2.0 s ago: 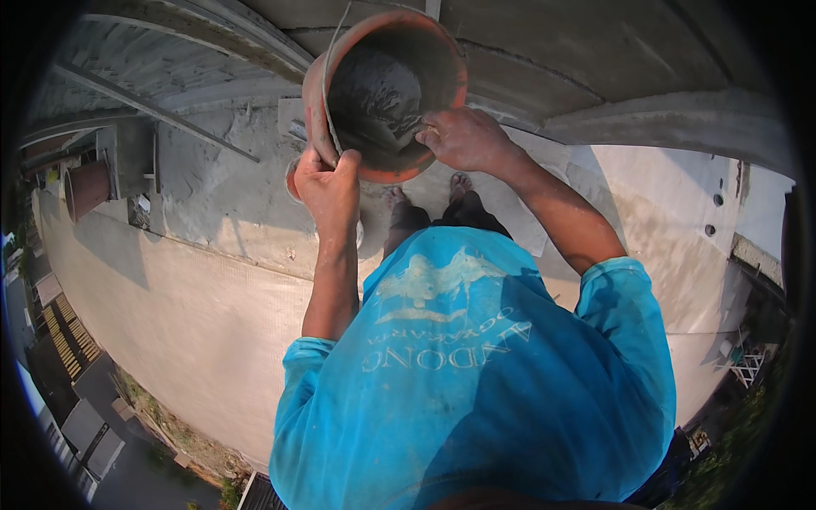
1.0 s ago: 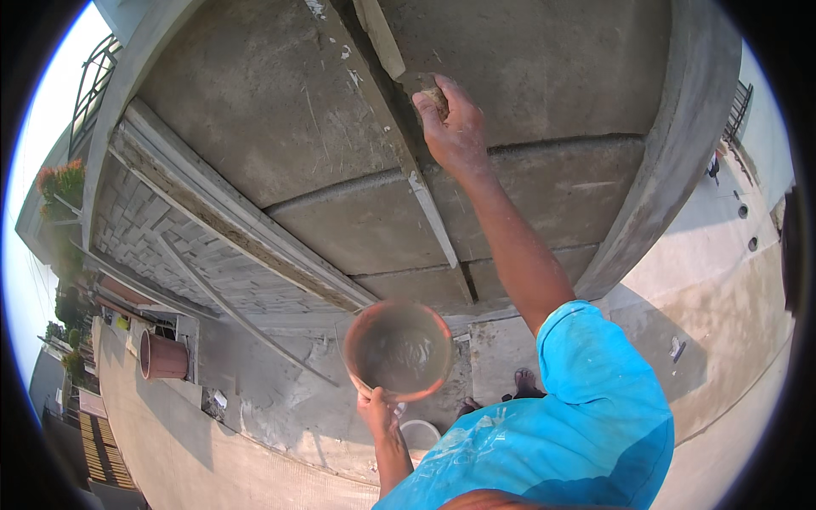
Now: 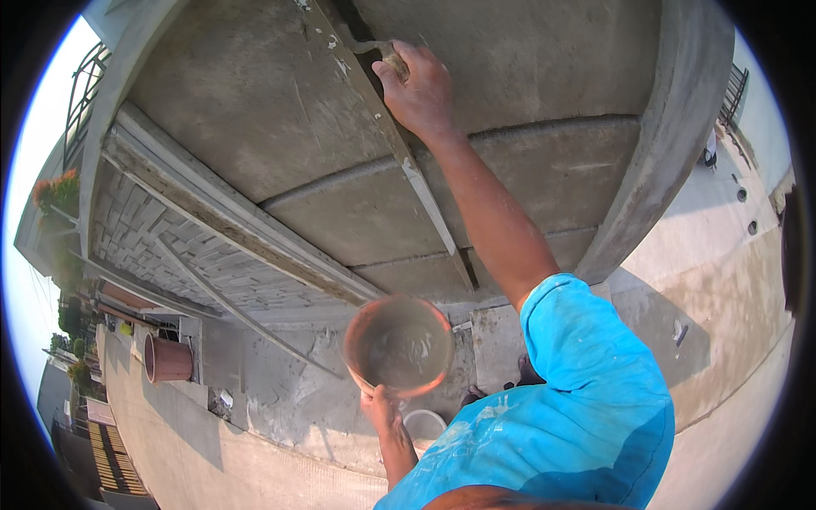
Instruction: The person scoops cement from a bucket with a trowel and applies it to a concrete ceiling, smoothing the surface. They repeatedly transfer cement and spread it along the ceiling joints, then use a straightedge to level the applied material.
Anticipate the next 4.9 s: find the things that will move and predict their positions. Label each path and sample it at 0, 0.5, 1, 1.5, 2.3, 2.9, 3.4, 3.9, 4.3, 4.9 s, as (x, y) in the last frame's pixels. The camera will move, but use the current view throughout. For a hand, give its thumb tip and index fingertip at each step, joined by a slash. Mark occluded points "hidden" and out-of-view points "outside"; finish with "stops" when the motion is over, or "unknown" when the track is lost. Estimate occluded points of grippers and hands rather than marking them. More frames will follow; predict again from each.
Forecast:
orange bucket of cement: (398, 347) (399, 347) (411, 338) (433, 316) (452, 296) (461, 300) (464, 334) (481, 363) (484, 367) (478, 346)
wooden-handled steel trowel: (347, 38) outside (454, 16) (461, 287) (506, 273) (492, 297) (503, 322) (499, 325) (515, 276) (496, 344)
left hand: (382, 386)/(375, 375) (385, 386)/(378, 378) (395, 379)/(389, 371) (415, 357)/(409, 343) (447, 341)/(434, 323) (465, 346)/(463, 351) (467, 367)/(461, 361) (485, 384)/(482, 384) (489, 390)/(486, 390) (491, 370)/(477, 364)
right hand: (376, 66)/(394, 46) (353, 24)/(376, 4) (474, 56)/(487, 32) (510, 276)/(507, 258) (541, 252)/(539, 235) (526, 283)/(516, 269) (536, 314)/(532, 303) (517, 309)/(515, 302) (520, 279)/(522, 271) (511, 333)/(508, 329)

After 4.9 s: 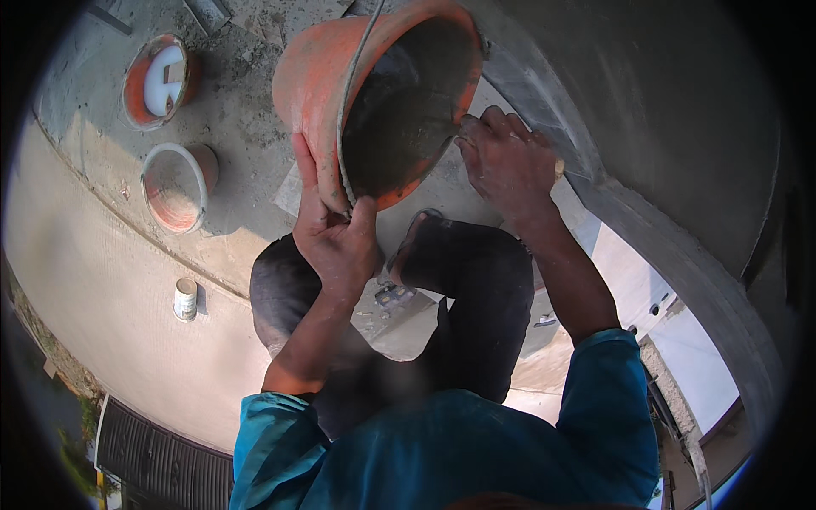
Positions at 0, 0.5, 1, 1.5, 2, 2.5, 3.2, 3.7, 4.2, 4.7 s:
orange bucket of cement: (383, 102) (373, 83) (385, 95) (435, 95) (403, 84) (416, 85) (445, 81) (412, 77) (433, 80) (429, 90)
wooden-handled steel trowel: (421, 129) (450, 96) (657, 62) (457, 104) (507, 120) (692, 82) (480, 102) (678, 70) (610, 97) (460, 109)
left hand: (359, 197)/(336, 148) (339, 133)/(332, 114) (349, 138)/(344, 122) (404, 155)/(396, 147) (362, 131)/(355, 108) (373, 133)/(370, 106) (393, 146)/(391, 133) (365, 130)/(361, 99) (388, 132)/(388, 104) (396, 161)/(395, 140)
right hand: (474, 147)/(478, 131) (511, 136)/(523, 122) (657, 106)/(658, 93) (501, 133)/(510, 122) (574, 165)/(582, 147) (710, 144)/(705, 138) (532, 148)/(543, 134) (719, 145)/(702, 130) (663, 166)/(671, 153) (509, 132)/(520, 118)

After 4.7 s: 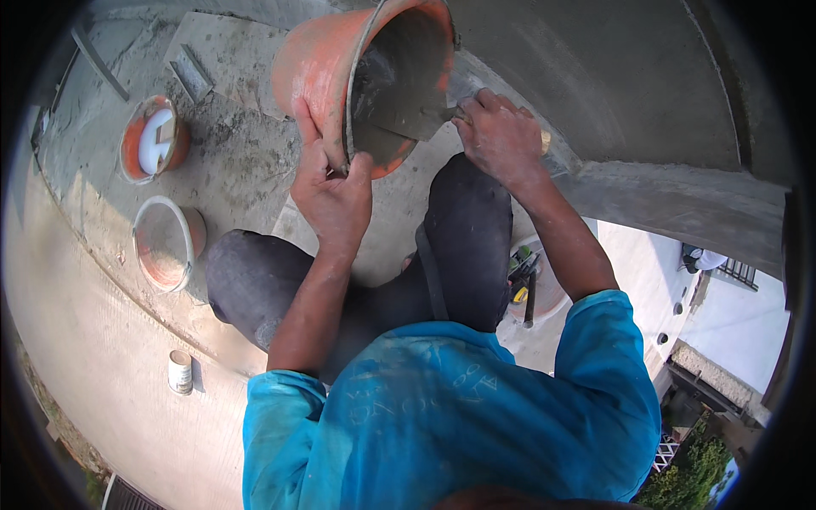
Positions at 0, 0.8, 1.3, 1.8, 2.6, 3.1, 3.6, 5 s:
orange bucket of cement: (370, 84) (384, 104) (331, 131) (327, 121) (332, 119) (344, 108) (352, 109) (336, 124)
wooden-handled steel trowel: (411, 115) (412, 124) (443, 91) (451, 47) (481, 7) (447, 85) (447, 32) outside
left hand: (352, 157)/(349, 138) (350, 159)/(341, 175) (313, 175)/(305, 163) (311, 171)/(302, 155) (314, 169)/(307, 152) (318, 152)/(311, 139) (323, 148)/(314, 135) (293, 212)/(292, 189)
right hand: (461, 124)/(468, 109) (455, 138)/(463, 123) (491, 99)/(491, 101) (497, 68)/(505, 57) (513, 49)/(528, 44) (502, 98)/(502, 97) (495, 58)/(505, 52) outside

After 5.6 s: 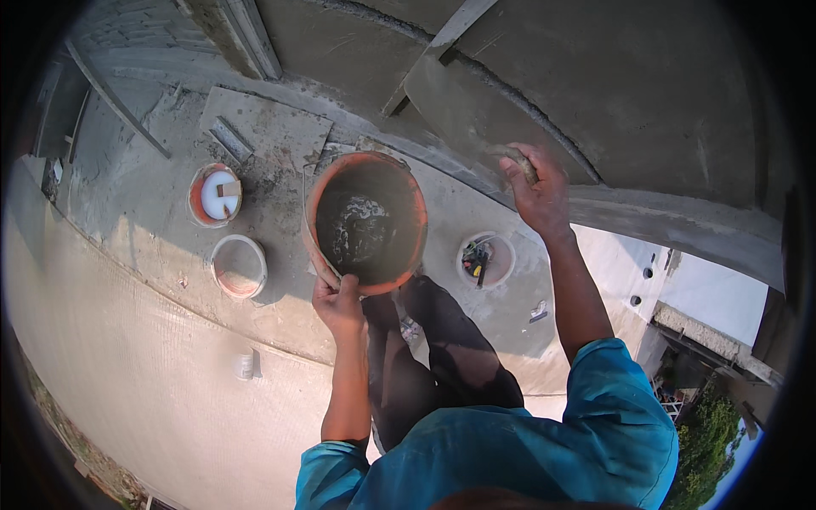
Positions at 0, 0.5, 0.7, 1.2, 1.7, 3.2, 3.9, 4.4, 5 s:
orange bucket of cement: (366, 223) (414, 195) (462, 196) (473, 140) (473, 157) (553, 119) (724, 116) (585, 90) (692, 108)
wooden-handled steel trowel: (453, 117) (466, 248) (474, 216) (650, 144) hidden hidden (668, 130) hidden (714, 166)
left hand: (352, 276)/(345, 261) (399, 293)/(384, 256) (440, 306)/(403, 247) (435, 250)/(406, 209) (411, 260)/(404, 231) (484, 243)/(470, 195) (668, 267)/(681, 190) (513, 243)/(485, 194) (635, 252)/(634, 182)
right hand: (500, 163)/(503, 152) (526, 252)/(533, 232) (527, 234)/(534, 210) (700, 191)/(705, 169) unknown

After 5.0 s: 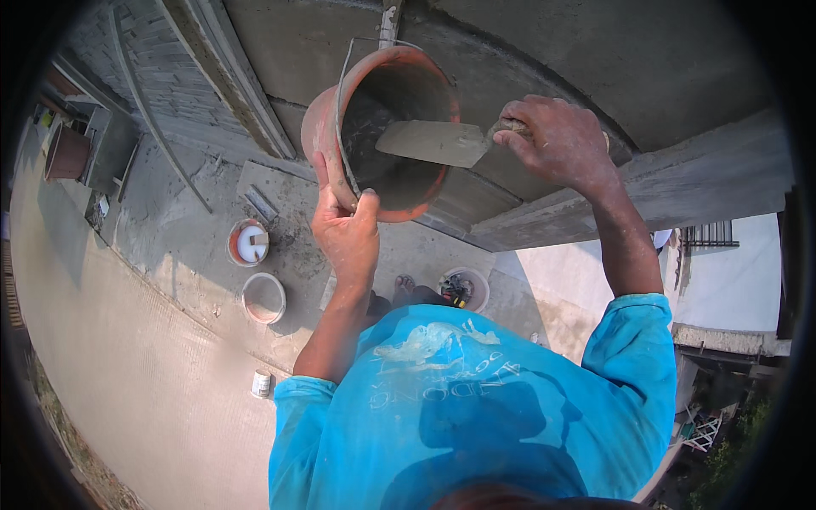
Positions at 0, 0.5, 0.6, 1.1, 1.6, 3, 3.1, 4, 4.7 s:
orange bucket of cement: (383, 134) (393, 114) (382, 111) (367, 146) (389, 120) (365, 136) (379, 125) (392, 120) (375, 103)
wooden-handled steel trowel: (445, 143) (435, 130) (444, 106) outside (440, 147) outside (488, 67) (449, 141) (445, 97)
left hand: (367, 195)/(358, 173) (365, 187)/(350, 161) (356, 182)/(346, 163) (336, 203)/(328, 193) (376, 185)/(368, 168) (345, 189)/(339, 183) (355, 184)/(351, 179) (372, 191)/(357, 171) (356, 175)/(348, 168)
right hand: (505, 134)/(513, 116) (495, 144)/(503, 128) (516, 128)/(523, 113) outside (492, 140)/(496, 121) outside (570, 56)/(570, 46) (507, 134)/(510, 118) (524, 109)/(530, 92)

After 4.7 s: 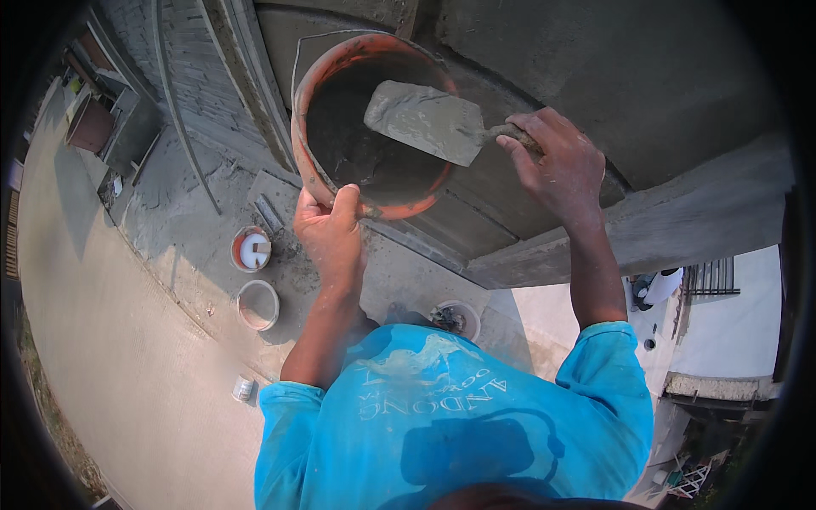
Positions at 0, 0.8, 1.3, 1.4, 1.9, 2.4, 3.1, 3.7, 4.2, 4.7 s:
orange bucket of cement: (375, 126) (373, 158) (397, 145) (394, 149) (381, 156) (381, 166) (384, 145) (366, 151) stops
wooden-handled steel trowel: (437, 125) hidden outside outside outside (414, 161) (419, 160) outside outside (469, 14)
left hand: (351, 189)/(344, 181) (343, 205)/(336, 195) (363, 190)/(355, 188) (361, 191)/(353, 188) (354, 198)/(350, 187) (352, 215)/(349, 207) (377, 210)/(349, 180) (340, 200)/(333, 187) (332, 201)/(328, 191) (332, 192)/(328, 182)

